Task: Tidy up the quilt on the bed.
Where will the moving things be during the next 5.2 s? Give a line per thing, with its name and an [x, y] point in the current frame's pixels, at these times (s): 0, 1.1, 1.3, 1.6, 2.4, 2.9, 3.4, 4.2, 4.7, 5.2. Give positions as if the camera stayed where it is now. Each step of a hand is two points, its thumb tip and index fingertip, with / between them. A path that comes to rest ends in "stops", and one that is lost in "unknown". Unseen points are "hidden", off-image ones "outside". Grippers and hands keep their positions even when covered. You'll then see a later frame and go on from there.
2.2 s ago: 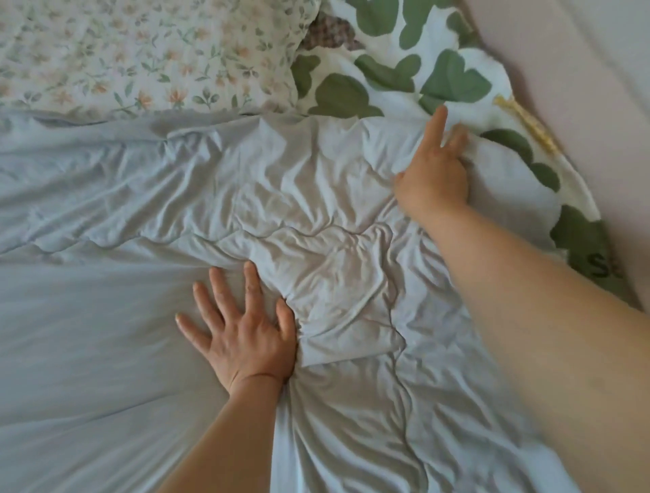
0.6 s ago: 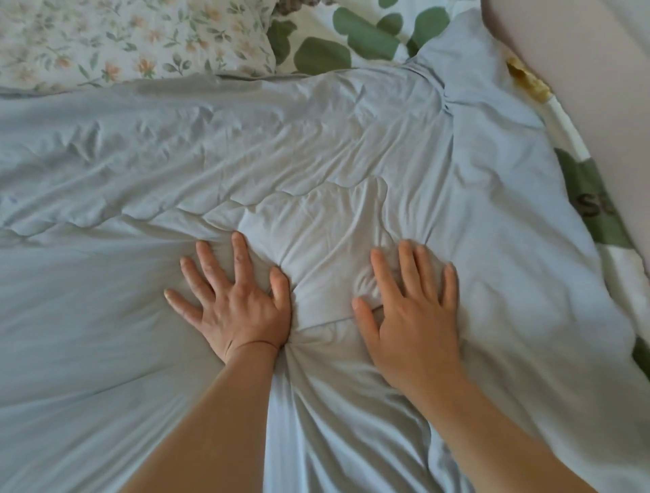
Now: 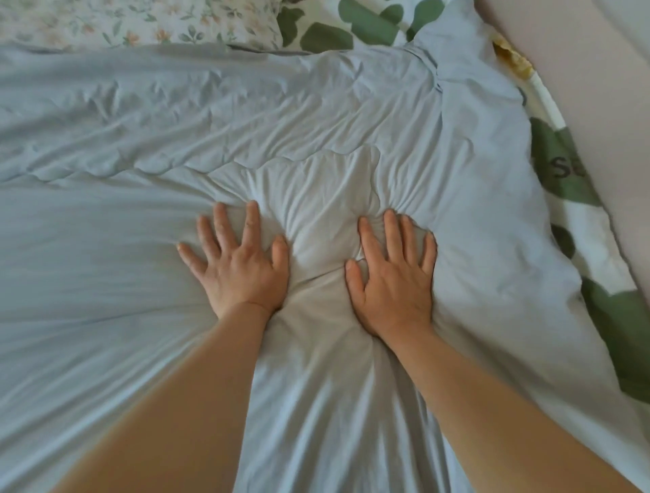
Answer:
light grey quilt: [295, 274] [295, 274] [295, 274] [295, 274] [267, 334] [274, 345] [276, 384] [276, 384] [276, 384] [245, 478]
left hand: [277, 238]/[247, 203] [329, 332]/[310, 286] [368, 421]/[346, 362] [362, 410]/[345, 353] outside/[427, 441] [446, 492]/[405, 420] outside outside outside outside
right hand: [353, 260]/[366, 222] [403, 359]/[407, 311] [404, 360]/[405, 311] [402, 359]/[401, 312] outside/[649, 359] [581, 476]/[593, 406] outside outside outside outside

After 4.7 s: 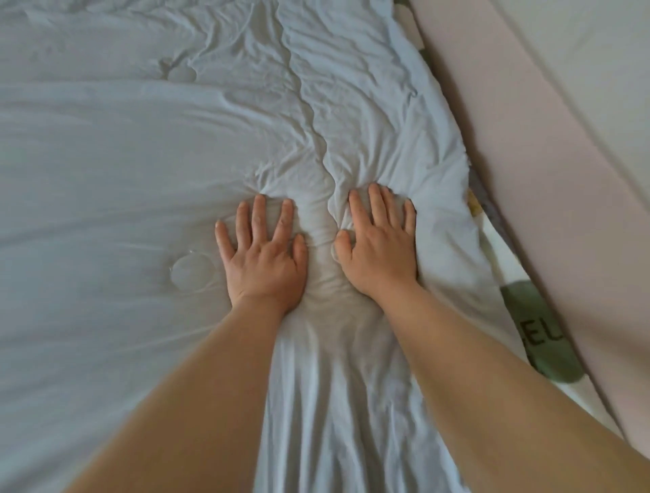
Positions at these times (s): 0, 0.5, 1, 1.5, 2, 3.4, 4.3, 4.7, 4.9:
light grey quilt: [223, 234] [199, 271] [195, 264] [201, 270] [217, 317] stops
left hand: [297, 234]/[284, 198] [326, 378]/[302, 325] [337, 382]/[313, 329] [359, 398]/[332, 338] outside/[313, 432] outside/[310, 423] outside outside outside
right hand: [346, 231]/[354, 194] [444, 339]/[484, 294] [445, 343]/[475, 342] [500, 344]/[487, 293] [442, 467]/[451, 403] [431, 449]/[440, 388] outside/[438, 435] outside outside

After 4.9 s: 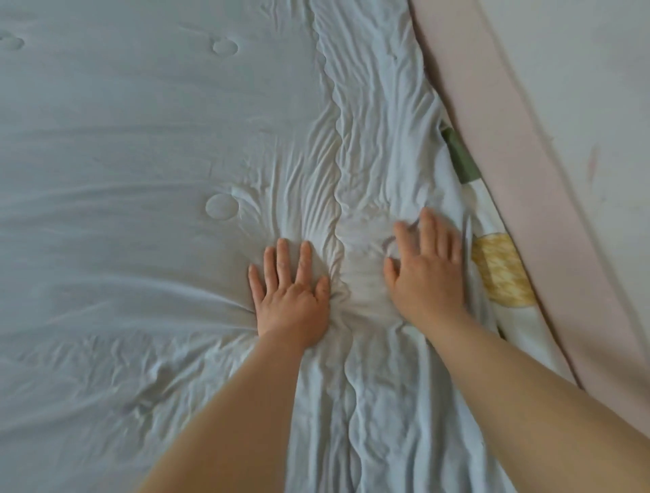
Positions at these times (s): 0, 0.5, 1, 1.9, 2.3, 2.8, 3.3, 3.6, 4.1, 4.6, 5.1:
light grey quilt: [223, 239] [219, 295] [233, 353] outside outside outside outside outside outside outside outside
left hand: [321, 273]/[302, 236] [365, 368]/[338, 322] [419, 440]/[397, 373] outside outside outside outside outside outside outside outside
right hand: [394, 259]/[407, 226] [420, 308]/[442, 292] [532, 307]/[501, 276] outside/[496, 454] outside/[516, 464] outside/[531, 468] outside/[558, 486] outside outside outside outside

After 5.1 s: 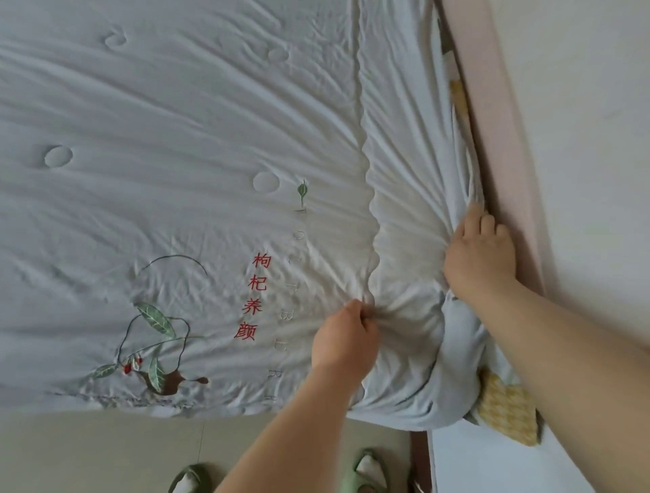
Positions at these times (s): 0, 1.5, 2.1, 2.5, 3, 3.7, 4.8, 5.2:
light grey quilt: [234, 203] [164, 218] [104, 212] [51, 202] outside outside outside outside
left hand: [362, 316]/[367, 319] [217, 365]/[224, 368] [43, 353]/[55, 355] [41, 372]/[51, 374] outside outside outside outside
right hand: [458, 246]/[471, 213] [380, 333]/[386, 281] [192, 333]/[195, 333] [186, 358]/[175, 364] [4, 371]/[23, 335] outside outside outside

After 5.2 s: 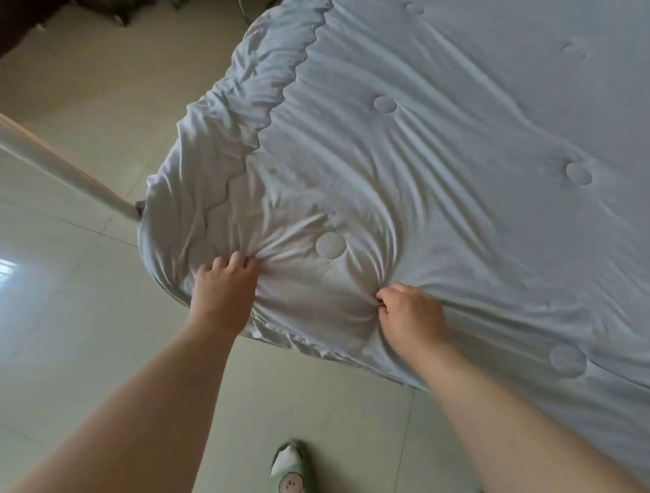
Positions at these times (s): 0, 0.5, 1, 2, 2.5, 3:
light grey quilt: [427, 198] [395, 175] [367, 174] [348, 177] [355, 183] [365, 194]
left hand: [236, 289]/[247, 268] [181, 277]/[154, 257] [161, 252]/[143, 254] [112, 238]/[94, 248] [147, 260]/[91, 254] [154, 264]/[157, 267]
right hand: [385, 314]/[384, 309] [333, 279]/[335, 279] [300, 264]/[300, 268] [273, 279]/[276, 283] [239, 287]/[226, 272] [296, 285]/[268, 266]

